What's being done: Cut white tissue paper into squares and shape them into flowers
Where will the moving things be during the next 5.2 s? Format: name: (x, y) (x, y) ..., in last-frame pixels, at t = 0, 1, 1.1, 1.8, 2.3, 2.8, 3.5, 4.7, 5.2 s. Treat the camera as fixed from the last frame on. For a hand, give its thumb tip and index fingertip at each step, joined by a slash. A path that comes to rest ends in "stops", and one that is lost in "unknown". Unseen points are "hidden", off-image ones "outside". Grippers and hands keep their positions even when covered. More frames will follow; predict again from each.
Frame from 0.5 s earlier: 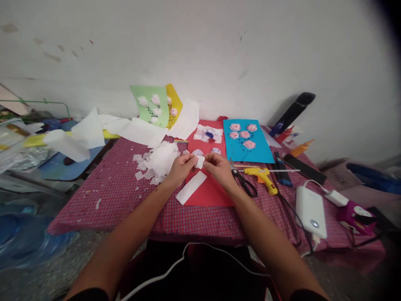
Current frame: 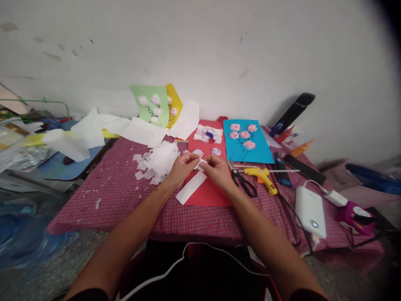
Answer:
left hand: (201, 160)/(200, 160) (199, 161)/(199, 164) (198, 160)/(198, 163) (199, 160)/(199, 162) (199, 159)/(197, 162) (198, 158)/(196, 160) (197, 156)/(194, 159) (193, 170)/(202, 150) (202, 169)/(202, 169)
right hand: (200, 163)/(205, 165) (204, 163)/(204, 159) (209, 161)/(209, 157) (206, 161)/(208, 165) (210, 160)/(208, 159) (209, 159)/(207, 162) (209, 158)/(206, 158) (207, 163)/(210, 163) (210, 164)/(210, 162)

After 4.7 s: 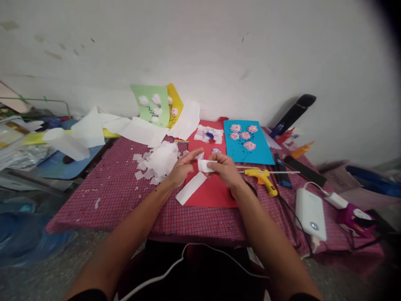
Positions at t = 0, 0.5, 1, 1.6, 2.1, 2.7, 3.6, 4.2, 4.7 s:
small white tissue strip: (204, 166) (205, 167) (205, 178) (206, 178) (203, 173) (204, 174) stops
left hand: (193, 170)/(203, 150) (202, 170)/(203, 169) (201, 173)/(199, 177) (201, 173)/(200, 177) (200, 167)/(200, 172) (201, 166)/(198, 172) (203, 171)/(198, 176) stops
right hand: (207, 164)/(210, 164) (210, 165)/(211, 163) (202, 174)/(208, 175) (203, 173)/(209, 178) (202, 166)/(205, 173) (201, 169)/(206, 173) (203, 173)/(207, 177) (205, 172)/(206, 176) (203, 176)/(206, 180)

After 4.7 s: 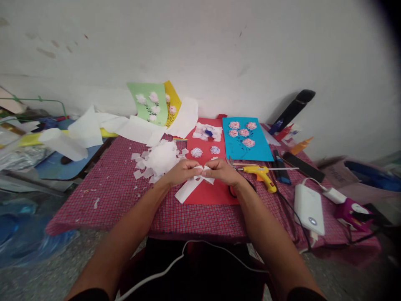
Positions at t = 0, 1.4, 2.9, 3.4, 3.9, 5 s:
small white tissue strip: (204, 174) (204, 172) (201, 166) (200, 165) (200, 166) (199, 158)
left hand: (202, 170)/(198, 176) (203, 173)/(199, 178) (201, 159)/(202, 159) (202, 167)/(203, 164) (201, 173)/(209, 157) (197, 157)/(196, 158)
right hand: (202, 174)/(205, 178) (204, 177)/(207, 177) (199, 163)/(200, 163) (198, 163)/(199, 164) (200, 163)/(204, 158) (207, 155)/(207, 163)

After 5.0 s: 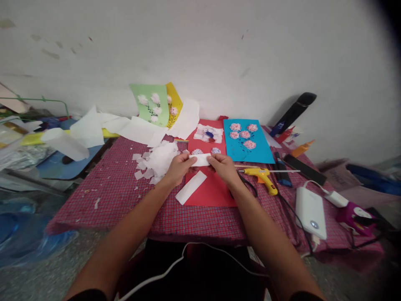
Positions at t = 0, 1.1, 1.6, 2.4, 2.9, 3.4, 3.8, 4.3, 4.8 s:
black-handled scissors: (244, 180) (244, 180) (236, 177) (242, 182) (245, 185) (215, 196) (207, 195) (205, 189) (205, 187)
right hand: (208, 156)/(208, 165) (212, 155)/(210, 156) (236, 191)/(239, 189) (243, 195)/(249, 188) (255, 207)/(242, 190) (219, 223)/(213, 198) (203, 214)/(204, 193) (201, 203)/(202, 187) (202, 199)/(202, 185)

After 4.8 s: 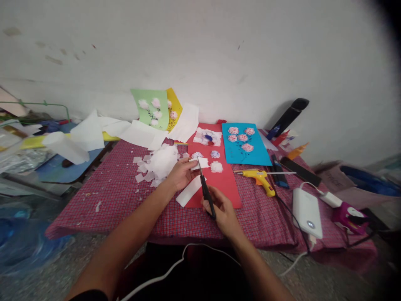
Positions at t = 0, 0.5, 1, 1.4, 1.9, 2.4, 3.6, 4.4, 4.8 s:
black-handled scissors: (206, 189) (206, 189) (207, 187) (207, 188) (207, 195) (241, 205) (261, 198) stops
white tissue square: hidden hidden hidden hidden hidden (207, 175) (206, 173) (206, 163) (206, 166)
left hand: (199, 161)/(197, 159) (199, 162)/(198, 159) (201, 164)/(200, 162) (202, 165)/(200, 163) (198, 164)/(195, 162) (199, 163)/(196, 163) (199, 166)/(196, 164) (205, 166)/(200, 167) (204, 165)/(201, 167)
right hand: (202, 201)/(203, 187) (203, 200)/(204, 188) (206, 197)/(204, 187) (205, 199)/(205, 189) (205, 203)/(205, 196) (249, 219)/(244, 202) (208, 176)/(207, 172) (207, 165)/(213, 171) (209, 165)/(212, 170)

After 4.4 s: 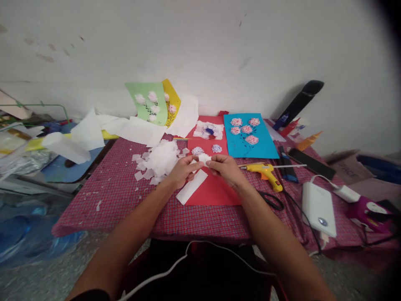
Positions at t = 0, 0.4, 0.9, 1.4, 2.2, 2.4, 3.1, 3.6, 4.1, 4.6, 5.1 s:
small white tissue strip: (195, 165) (196, 166) (200, 166) (200, 168) (199, 165) (200, 165) (204, 158) stops
white tissue square: (204, 159) (205, 162) (205, 160) (206, 161) (210, 156) (216, 154) (220, 186) stops
right hand: (206, 161)/(213, 167) (208, 160)/(212, 166) (206, 160)/(209, 166) (206, 161)/(209, 166) (212, 156)/(215, 162) (219, 151)/(221, 157) (209, 157)/(212, 163) (206, 160)/(205, 163) (205, 162)/(207, 166) (204, 164)/(203, 168) (206, 162)/(207, 168)

